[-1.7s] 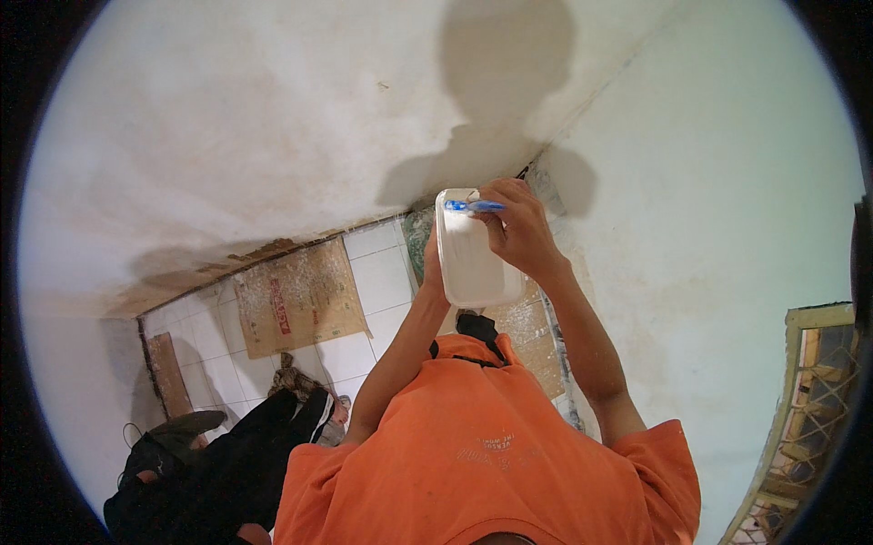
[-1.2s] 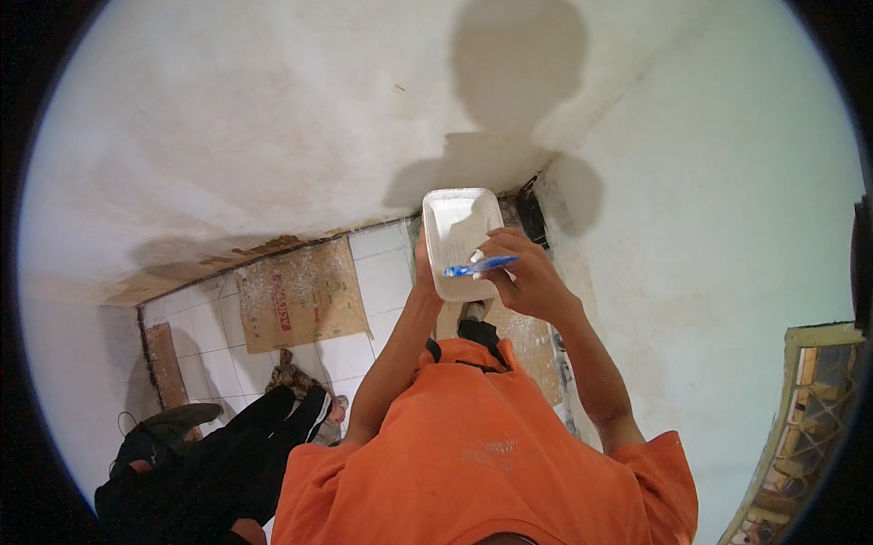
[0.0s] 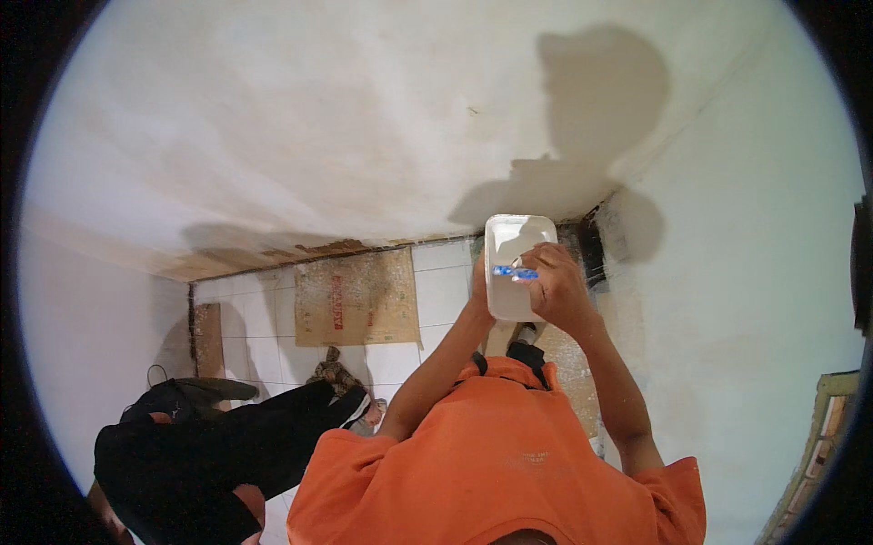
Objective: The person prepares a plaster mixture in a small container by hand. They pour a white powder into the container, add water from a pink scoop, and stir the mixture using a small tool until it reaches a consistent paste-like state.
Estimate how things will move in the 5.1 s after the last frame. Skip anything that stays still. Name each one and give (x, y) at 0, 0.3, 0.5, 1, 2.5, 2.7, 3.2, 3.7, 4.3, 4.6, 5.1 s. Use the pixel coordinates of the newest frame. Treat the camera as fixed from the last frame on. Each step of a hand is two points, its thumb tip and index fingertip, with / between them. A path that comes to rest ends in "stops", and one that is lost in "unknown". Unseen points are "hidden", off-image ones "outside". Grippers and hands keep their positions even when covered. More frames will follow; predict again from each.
white rectangular plastic container: (518, 264) (516, 260) (519, 257) (526, 286) (542, 289) (540, 283) (557, 258) (541, 291) (551, 285) (560, 292) (551, 322)
blue-handled paintbrush: (514, 272) (529, 280) (532, 279) (542, 257) (559, 252) (549, 264) (556, 278) (569, 266) (542, 308) (534, 333) (581, 296)
left hand: (489, 242)/(518, 235) (484, 241)/(513, 231) (487, 233)/(518, 224) (495, 254)/(528, 251) (520, 248)/(551, 253) (521, 244)/(553, 248) (534, 221)/(571, 239) (541, 242)/(569, 260) (542, 249)/(571, 260) (547, 253)/(575, 267) (551, 272)/(575, 289)
right hand: (530, 280)/(527, 264) (541, 287)/(534, 277) (540, 285)/(536, 276) (545, 262)/(543, 255) (564, 263)/(562, 254) (556, 273)/(555, 263) (550, 291)/(554, 279) (567, 278)/(568, 267) (542, 315)/(543, 302) (530, 342)/(536, 332) (581, 311)/(580, 298)

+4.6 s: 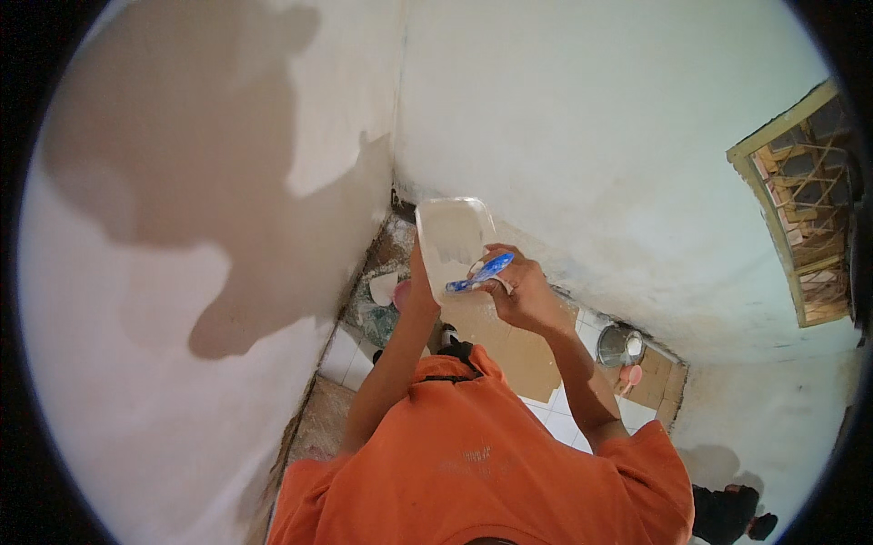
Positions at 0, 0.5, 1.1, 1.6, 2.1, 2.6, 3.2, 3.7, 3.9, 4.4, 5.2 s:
white rectangular plastic container: (457, 248) (476, 268) (467, 257) (476, 244) (479, 249) (482, 259) (469, 243) (476, 246) (472, 247) (466, 243) (483, 261)
blue-handled paintbrush: (479, 277) (476, 225) (488, 243) (504, 253) (487, 214) (480, 207) (509, 271) (495, 217) (491, 201) (495, 239) (507, 229)
left hand: (421, 235)/(448, 222) (438, 240)/(464, 232) (431, 237)/(459, 223) (455, 227)/(479, 217) (446, 224)/(474, 214) (447, 238)/(471, 228) (435, 227)/(465, 216) (434, 223)/(468, 213) (431, 226)/(465, 215) (430, 225)/(459, 213) (447, 232)/(474, 223)
right hand: (483, 284)/(479, 274) (486, 234)/(477, 226) (492, 251)/(489, 239) (516, 262)/(506, 256) (496, 223)/(492, 217) (492, 213)/(489, 207) (514, 277)/(508, 272) (500, 224)/(494, 217) (496, 209)/(490, 199) (499, 248)/(495, 239) (508, 234)/(504, 226)

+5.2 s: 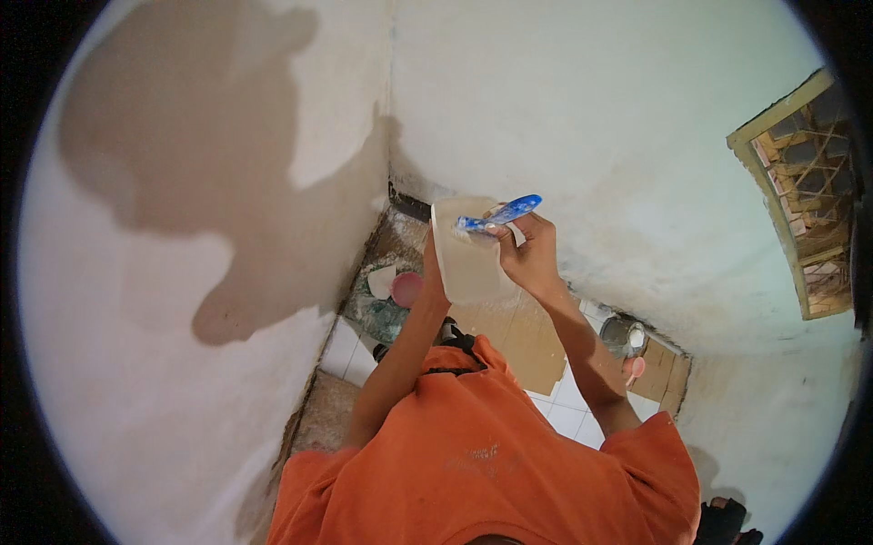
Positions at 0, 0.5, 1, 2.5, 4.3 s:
white rectangular plastic container: (472, 252) (476, 252) (464, 219) (468, 224) (471, 247)
blue-handled paintbrush: (494, 218) (489, 226) (486, 236) (486, 236) (492, 226)
left hand: (434, 222)/(463, 212) (436, 225)/(466, 215) (430, 202)/(459, 191) (431, 201)/(465, 191) (431, 218)/(466, 208)
right hand: (494, 224)/(490, 215) (494, 235)/(486, 225) (490, 244)/(483, 239) (491, 242)/(482, 236) (496, 232)/(489, 223)

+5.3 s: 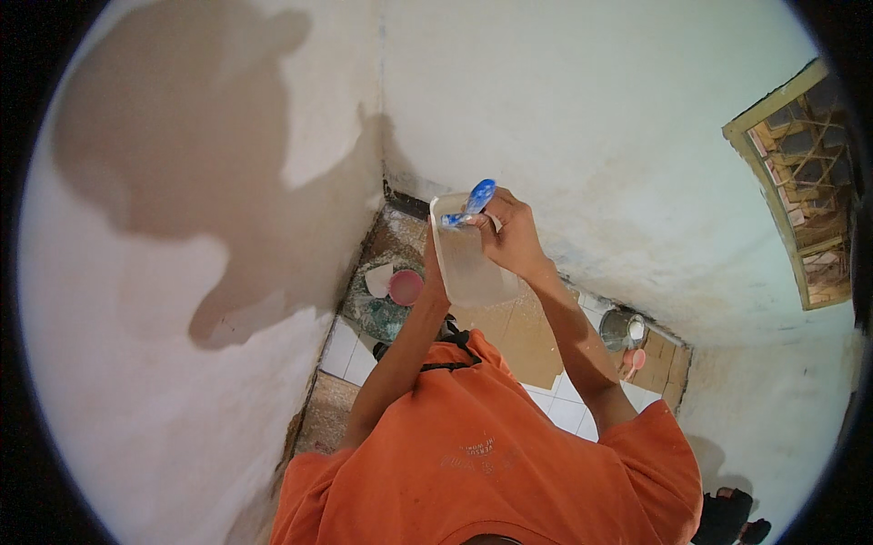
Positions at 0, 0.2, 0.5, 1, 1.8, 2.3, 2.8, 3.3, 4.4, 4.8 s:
white rectangular plastic container: (473, 253) (470, 254) (458, 245) (459, 238) (460, 248) (450, 235) (459, 231) (470, 259) (450, 236) (450, 243)
blue-handled paintbrush: (469, 210) (471, 198) (478, 222) (499, 234) (471, 202) (475, 224) (472, 238) (461, 209) (472, 218) (459, 198)
left hand: (431, 217)/(467, 207) (428, 217)/(464, 206) (419, 217)/(453, 204) (416, 220)/(448, 207) (421, 220)/(455, 207) (412, 221)/(439, 211) (418, 210)/(452, 200) (433, 226)/(458, 215) (415, 220)/(442, 205) (413, 221)/(443, 209)
right hand: (480, 216)/(474, 209) (479, 205)/(472, 199) (481, 230)/(476, 221) (499, 239)/(495, 233) (478, 208)/(470, 202) (482, 232)/(477, 223) (478, 246)/(469, 240) (472, 215)/(467, 209) (475, 225)/(469, 217) (468, 205)/(463, 195)

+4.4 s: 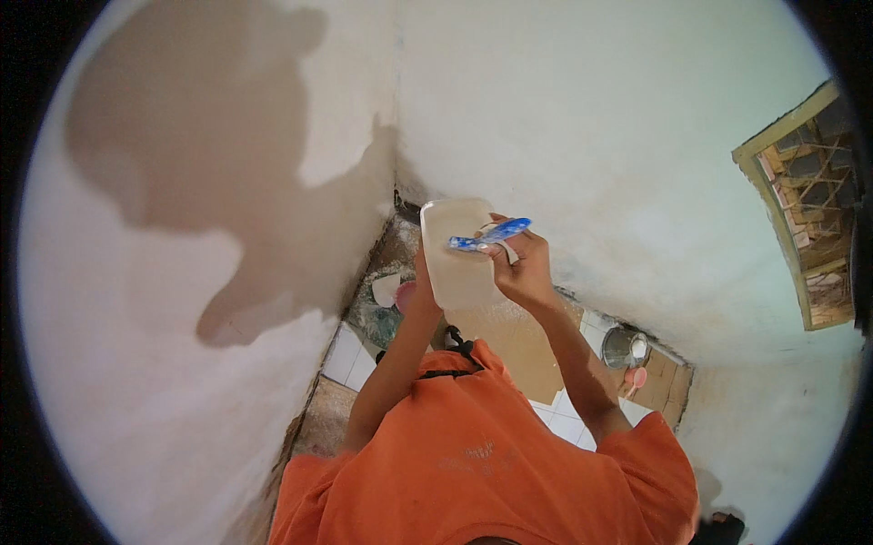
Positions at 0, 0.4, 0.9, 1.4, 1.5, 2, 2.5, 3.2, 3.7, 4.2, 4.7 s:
white rectangular plastic container: (461, 253) (461, 260) (453, 244) (463, 251) (469, 261) (464, 262) (467, 268) (463, 245) (467, 260) (452, 258) (452, 272)
blue-handled paintbrush: (486, 238) (472, 217) (487, 245) (466, 245) (466, 236) (516, 199) (484, 219) (492, 242) (479, 225) (448, 244) (462, 254)
left hand: (427, 237)/(454, 223) (425, 238)/(455, 227) (418, 225)/(449, 213) (429, 229)/(458, 219) (429, 234)/(460, 223) (424, 237)/(457, 226) (430, 243)/(462, 231) (426, 223)/(462, 212) (431, 232)/(461, 221) (424, 237)/(447, 226) (411, 246)/(445, 237)
right hand: (488, 246)/(483, 237) (481, 225)/(476, 215) (490, 254)/(481, 246) (477, 249)/(468, 242) (477, 239)/(469, 234) (509, 210)/(505, 203) (494, 223)/(488, 216) (497, 249)/(490, 241) (482, 233)/(480, 223) (459, 252)/(450, 242) (470, 262)/(467, 253)

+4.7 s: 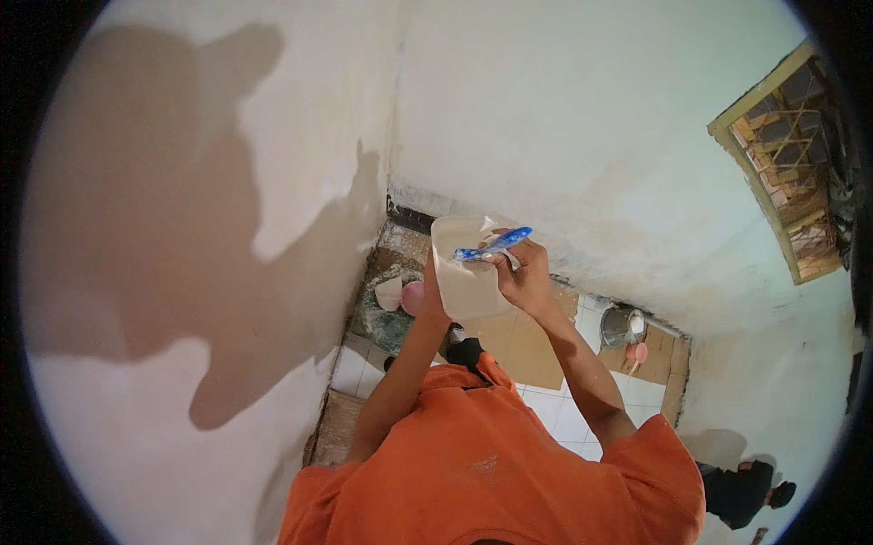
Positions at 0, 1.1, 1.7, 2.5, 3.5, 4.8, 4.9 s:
white rectangular plastic container: (471, 268) (486, 244) (499, 238) (498, 231) (497, 233) (501, 232) (504, 231)
blue-handled paintbrush: (488, 249) (523, 231) (525, 229) (526, 223) (548, 189) (543, 194) (541, 194)
left hand: (428, 247)/(460, 235) (449, 224)/(476, 212) (458, 211)/(494, 200) (462, 205)/(499, 198) (460, 205)/(493, 197) (477, 208)/(497, 199) (482, 207)/(502, 197)
right hand: (497, 256)/(493, 248) (545, 248)/(528, 235) (547, 239)/(543, 226) (553, 236)/(544, 220) (556, 189)/(552, 185) (540, 197)/(543, 200) (543, 197)/(545, 200)

